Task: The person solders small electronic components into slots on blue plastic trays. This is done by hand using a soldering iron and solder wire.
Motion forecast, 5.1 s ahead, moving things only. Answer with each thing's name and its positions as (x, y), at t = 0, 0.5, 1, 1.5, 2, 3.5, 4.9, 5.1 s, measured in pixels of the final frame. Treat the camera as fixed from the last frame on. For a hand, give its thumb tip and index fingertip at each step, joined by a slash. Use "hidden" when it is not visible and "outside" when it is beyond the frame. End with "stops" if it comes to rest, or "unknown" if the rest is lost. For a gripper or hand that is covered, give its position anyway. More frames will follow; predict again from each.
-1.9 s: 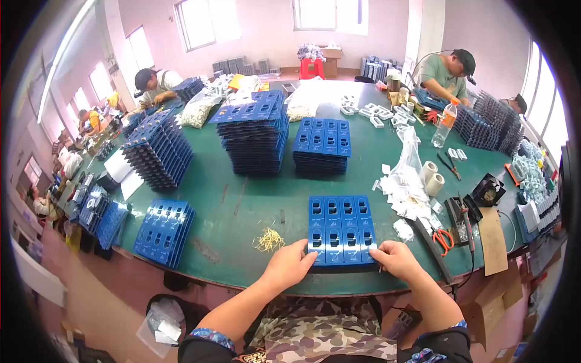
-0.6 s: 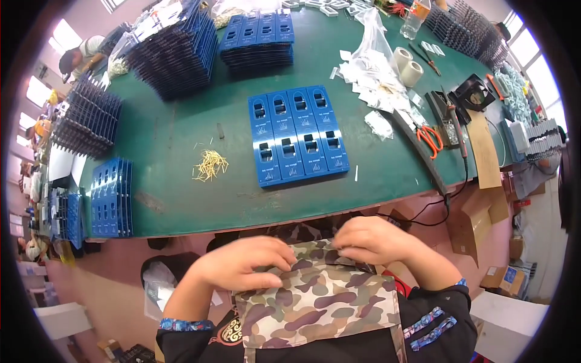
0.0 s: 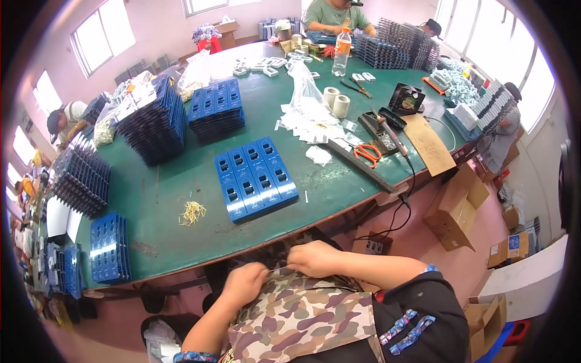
grey and red soldering iron: (393, 136) (393, 136) (393, 136) (393, 136) (393, 136) (396, 137) (325, 189) (342, 207)
left hand: (266, 273)/(263, 273) (170, 327)/(170, 327) (263, 295)/(258, 285) (273, 279)/(274, 263) (287, 207)/(285, 214) (274, 190)/(280, 212) (306, 196)/(333, 200) (322, 214)/(348, 225)
right hand: (291, 266)/(293, 263) (357, 261)/(357, 257) (313, 273)/(314, 268) (316, 250)/(319, 248) (323, 187)/(326, 192) (403, 163)/(408, 164) (337, 270)/(343, 239) (353, 245)/(352, 203)

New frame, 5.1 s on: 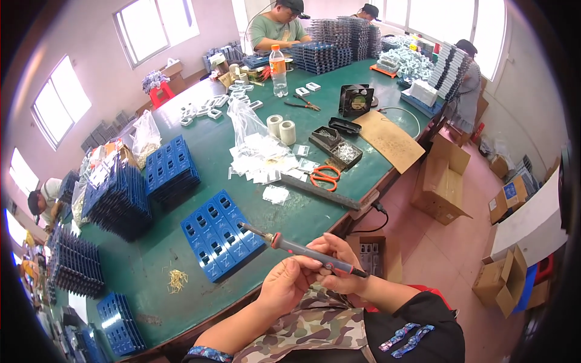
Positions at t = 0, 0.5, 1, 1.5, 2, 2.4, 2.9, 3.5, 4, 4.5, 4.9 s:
grey and red soldering iron: (304, 251) (348, 184) (342, 175) (363, 160) (374, 175) (367, 182) (377, 183) (358, 189) (361, 196) (387, 188) (372, 187)
left hand: (287, 263)/(316, 266) (285, 258)/(303, 258) (260, 266)/(276, 267) (253, 269)/(271, 271) (239, 282)/(246, 282) (244, 280)/(252, 278) (246, 280)/(252, 279) (244, 280)/(252, 278) (244, 280)/(252, 277) (248, 281)/(256, 278) (217, 284)/(224, 272)
right hand: (326, 283)/(317, 240) (361, 201)/(345, 176) (347, 185)/(339, 170) (370, 176)/(370, 159) (379, 189)/(380, 176) (369, 190)/(369, 179) (384, 193)/(385, 184) (373, 209)/(362, 203) (374, 216)/(366, 210) (412, 201)/(408, 186) (397, 197)/(391, 181)

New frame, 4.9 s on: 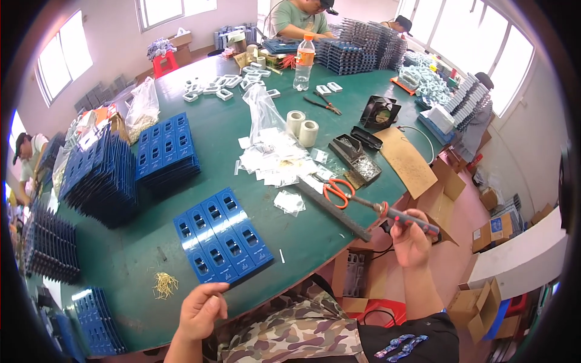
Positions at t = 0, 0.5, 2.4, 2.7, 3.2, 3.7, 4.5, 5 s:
grey and red soldering iron: (396, 215) (405, 211) (311, 234) stops
left hand: (215, 299)/(224, 286) (179, 281)/(183, 274) (238, 254)/(242, 242) stops
right hand: (415, 227)/(411, 210) (409, 216)/(409, 209) (304, 243)/(302, 232) stops

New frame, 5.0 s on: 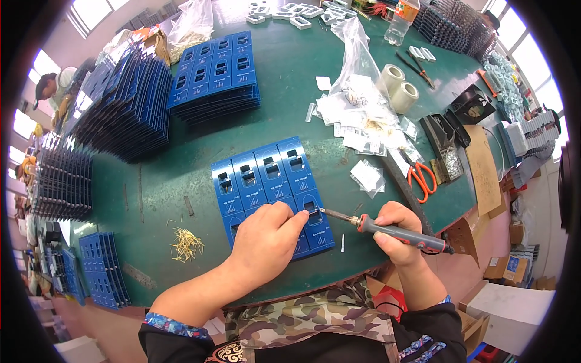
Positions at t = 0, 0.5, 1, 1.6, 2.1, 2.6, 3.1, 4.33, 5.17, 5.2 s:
grey and red soldering iron: (387, 231) (385, 231) (393, 237) (388, 238) (389, 239) (388, 240) (395, 235) (365, 233) stops
thin solder wire: (313, 211) (313, 211) (316, 221) (316, 222) (317, 221) (317, 221) (316, 222) (284, 217) hidden hidden
left hand: (294, 227)/(305, 215) (294, 226)/(305, 214) (299, 235)/(306, 225) (300, 233)/(307, 225) (301, 234)/(308, 226) (301, 233)/(309, 226) (299, 235)/(307, 228) (267, 232)/(273, 222) unknown
right hand: (375, 236)/(379, 223) (372, 237)/(377, 225) (384, 242)/(388, 231) (376, 245)/(381, 232) (379, 244)/(384, 231) (376, 246)/(382, 234) (387, 242)/(391, 230) (359, 241)/(358, 226) stops

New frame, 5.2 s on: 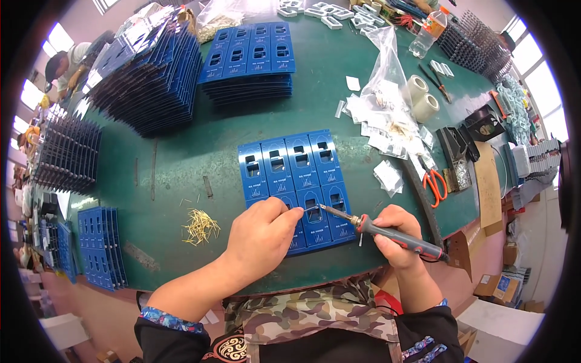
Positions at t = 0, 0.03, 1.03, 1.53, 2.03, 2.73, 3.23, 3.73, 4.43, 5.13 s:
grey and red soldering iron: (384, 232) (384, 232) (383, 234) (383, 234) (380, 236) (385, 241) (388, 240) (385, 241) (385, 243) (354, 254)
thin solder wire: hidden hidden (311, 209) (311, 209) (311, 210) (316, 219) (315, 219) (316, 218) (317, 219) (331, 268)
right hand: (376, 239)/(377, 224) (375, 240)/(376, 224) (372, 241)/(374, 226) (374, 242)/(376, 227) (369, 244)/(372, 229) (377, 249)/(379, 235) (379, 248)/(381, 233) (376, 250)/(377, 235) (375, 251)/(376, 237) (335, 273)/(342, 247)

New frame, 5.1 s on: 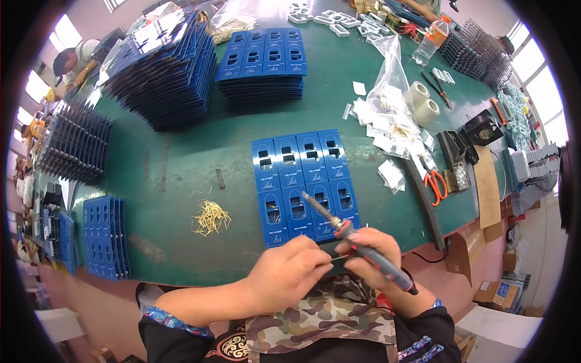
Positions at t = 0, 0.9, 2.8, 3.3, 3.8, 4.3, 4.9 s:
grey and red soldering iron: (360, 245) (369, 227) (367, 231) (367, 231) (375, 233) (371, 239) (372, 240)
thin solder wire: (338, 259) (292, 207) (294, 209) (294, 211) (295, 212) (299, 219) hidden
left hand: (326, 270)/(326, 260) (275, 219)/(279, 211) (277, 221)/(282, 213) unknown
right hand: (341, 265)/(349, 238) (360, 232)/(360, 219) (359, 238)/(359, 224) (358, 239)/(358, 225) (367, 240)/(367, 225) (364, 247)/(363, 232) (364, 248)/(365, 233)

